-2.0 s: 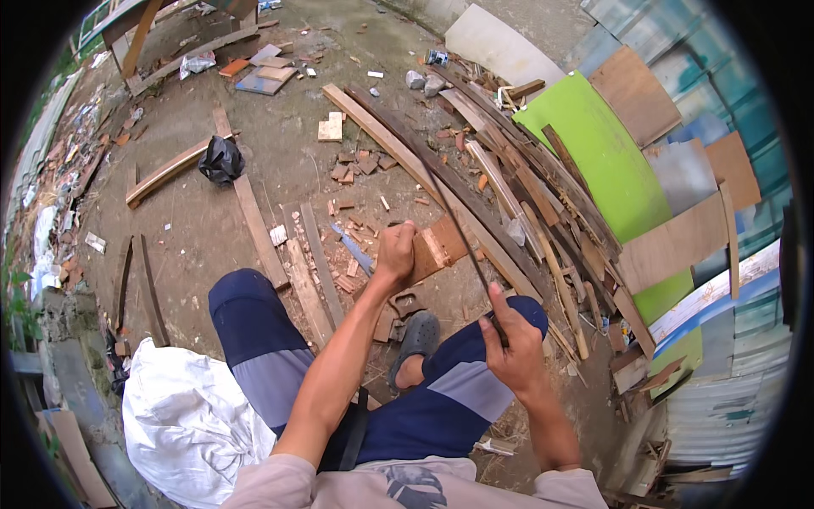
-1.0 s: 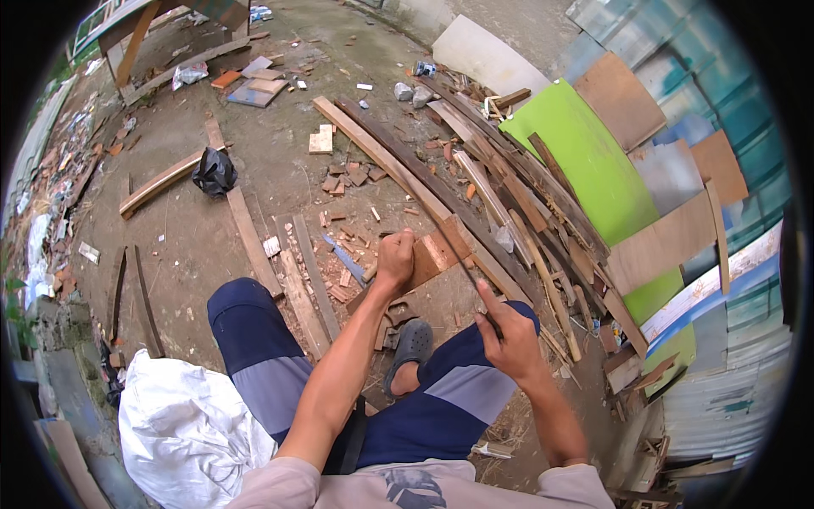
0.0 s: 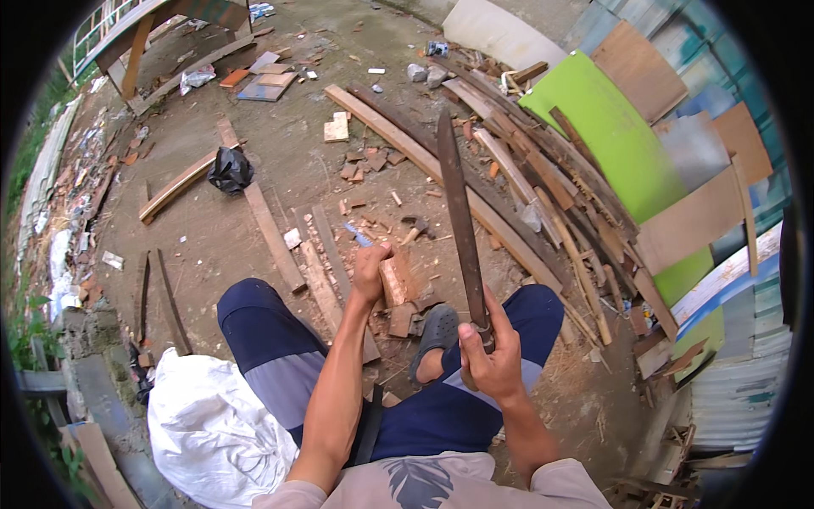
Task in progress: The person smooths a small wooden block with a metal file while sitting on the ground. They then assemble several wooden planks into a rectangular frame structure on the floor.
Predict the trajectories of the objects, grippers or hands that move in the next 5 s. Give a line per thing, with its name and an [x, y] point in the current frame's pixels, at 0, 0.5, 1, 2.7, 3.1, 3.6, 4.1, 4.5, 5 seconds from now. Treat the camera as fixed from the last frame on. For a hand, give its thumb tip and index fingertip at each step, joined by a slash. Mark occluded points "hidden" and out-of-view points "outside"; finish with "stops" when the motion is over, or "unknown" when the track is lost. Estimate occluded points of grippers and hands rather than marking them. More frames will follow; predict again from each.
long dark metal blade with handle: [463, 229] [418, 222] [447, 215] [451, 234] [429, 235] [419, 281] [421, 275] stops
notched reddish-brown wooden block: [398, 282] [390, 311] [415, 310] [415, 310] [415, 297] [405, 292] [406, 283] [412, 280] [415, 280]
left hand: [385, 248]/[390, 262] [372, 268]/[393, 288] [393, 308]/[391, 275] [398, 270]/[395, 260] [398, 260]/[407, 243] [383, 253]/[388, 235] [386, 245]/[393, 228] [395, 242]/[403, 227] [399, 242]/[408, 228]
right hand: [461, 327]/[474, 290] [399, 348]/[422, 299] [423, 333]/[436, 280] [427, 344]/[442, 293] [443, 330]/[449, 299] [454, 384]/[453, 336] [454, 374]/[453, 326] stops

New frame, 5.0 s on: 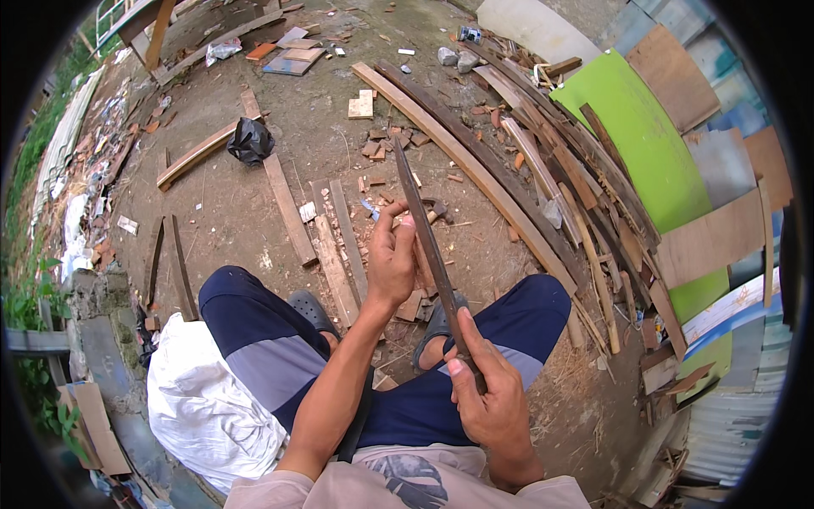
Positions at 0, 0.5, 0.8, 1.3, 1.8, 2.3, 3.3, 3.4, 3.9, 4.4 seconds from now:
notched reddish-brown wooden block: [422, 261] [423, 262] [422, 262] [425, 262] [408, 262] [408, 262] [431, 255] [431, 255] [404, 270] [404, 270]
left hand: [409, 220]/[420, 207] [406, 216]/[417, 204] [408, 218]/[421, 207] [408, 216]/[417, 203] [430, 134]/[414, 85] [496, 154]/[493, 89] [415, 201]/[433, 197] [415, 201]/[432, 197] [383, 196]/[397, 188] [534, 205]/[541, 114]
right hand: [454, 363]/[462, 312] [454, 362]/[462, 311] [452, 363]/[460, 312] [455, 363]/[463, 312] [452, 361]/[462, 309] [449, 359]/[462, 307] [460, 357]/[473, 299] [461, 358]/[473, 300] [461, 358]/[468, 304] [445, 360]/[451, 305]

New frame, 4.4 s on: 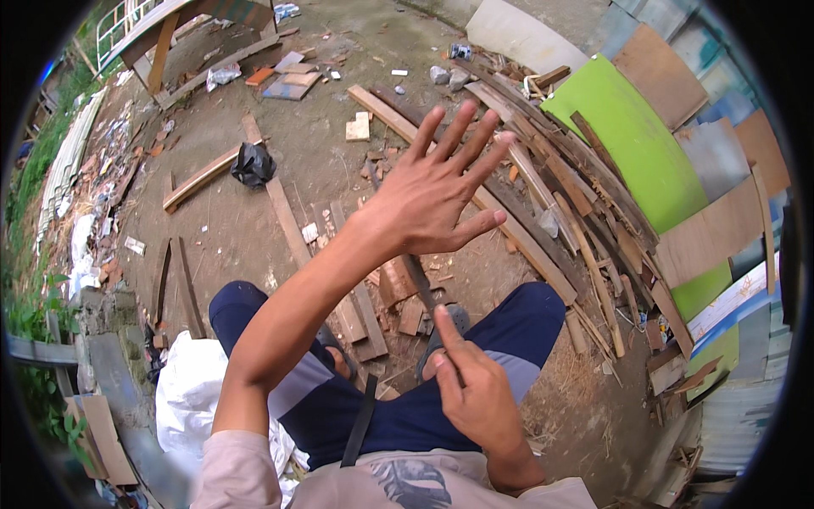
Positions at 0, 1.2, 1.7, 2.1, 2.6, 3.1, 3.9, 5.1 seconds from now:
long dark metal blade with handle: [416, 274] [414, 263] [414, 260] [427, 253] [423, 254] [424, 250] [440, 259] [478, 242]
notched reddish-brown wooden block: [396, 279] [396, 279] [396, 279] [396, 279] [396, 279] [396, 279] [420, 264] [439, 261]
left hand: [514, 214]/[517, 130] [504, 181]/[499, 88] [479, 182]/[479, 108] [487, 155]/[478, 73] [515, 169]/[512, 83] [470, 160]/[468, 99] [394, 232]/[421, 245] [418, 227]/[435, 240]
right hand: [441, 364]/[444, 312] [445, 357]/[446, 304] [447, 356]/[444, 305] [454, 351]/[453, 301] [448, 348]/[448, 299] [450, 343]/[449, 295] [458, 336]/[461, 295] [502, 323]/[501, 286]

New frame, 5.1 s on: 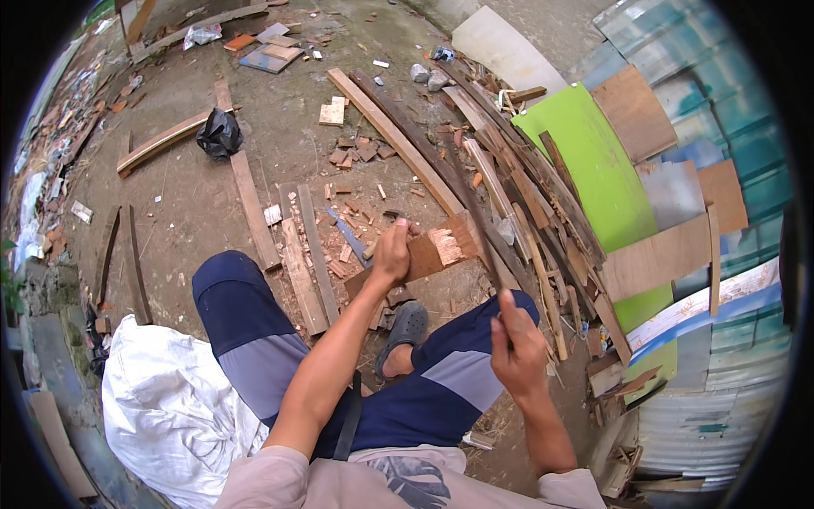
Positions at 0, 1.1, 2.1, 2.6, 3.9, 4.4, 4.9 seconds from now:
long dark metal blade with handle: [481, 242] [471, 239] [485, 234] [486, 230] [480, 244] [498, 229] [511, 227]
left hand: [401, 220]/[412, 234] [408, 223]/[416, 235] [412, 221]/[418, 232] [414, 220]/[419, 231] stops
right hand: [495, 319]/[503, 285] [491, 315]/[495, 280] [502, 310]/[510, 276] [505, 313]/[511, 278] [501, 315]/[510, 279] [504, 319]/[516, 284] [508, 320]/[520, 287]

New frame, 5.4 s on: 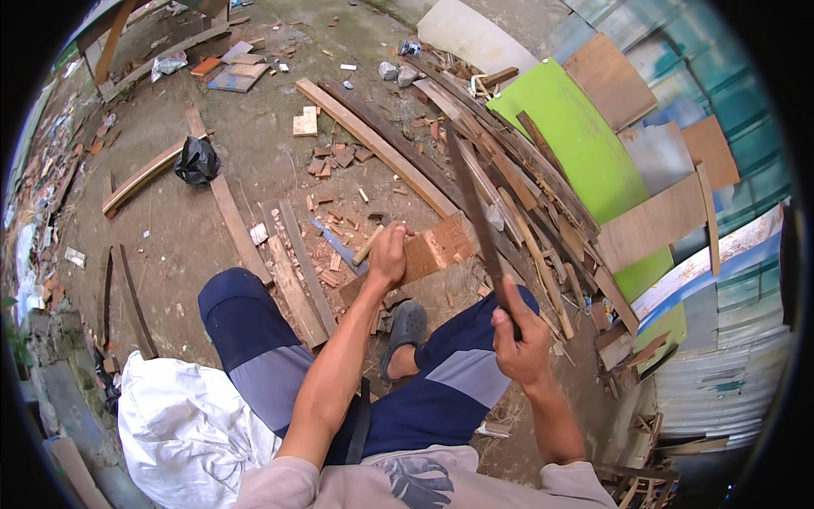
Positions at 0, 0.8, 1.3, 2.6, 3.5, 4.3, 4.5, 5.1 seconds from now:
long dark metal blade with handle: [480, 224] [480, 223] [467, 243] [472, 239] [471, 243] [473, 248] [473, 237] [458, 244]

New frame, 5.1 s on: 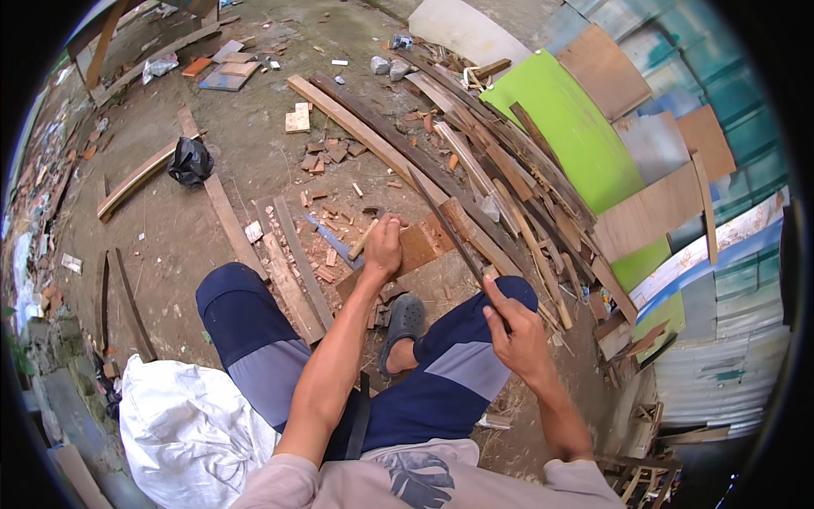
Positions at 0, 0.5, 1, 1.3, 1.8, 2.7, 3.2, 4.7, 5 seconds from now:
long dark metal blade with handle: [454, 239] [465, 244] [475, 238] [454, 245] [456, 234] [404, 258] [429, 229] [390, 248] [379, 262]
notched reddish-brown wooden block: [412, 247] [412, 249] [414, 246] [416, 245] [406, 247] [389, 243] [409, 241] [398, 238] [399, 244]
left hand: [395, 221]/[403, 227] [397, 222]/[403, 229] [397, 219]/[405, 224] [396, 219]/[405, 225] [386, 219]/[396, 225] [367, 223]/[380, 236] [389, 216]/[396, 232] [378, 223]/[386, 236] [380, 229]/[382, 241]
right hand: [493, 315]/[494, 281] [496, 315]/[498, 281] [498, 311]/[501, 277] [494, 311]/[497, 276] [476, 315]/[479, 278] [455, 321]/[459, 288] [471, 297]/[459, 266] [453, 310]/[443, 277] [451, 310]/[438, 281]

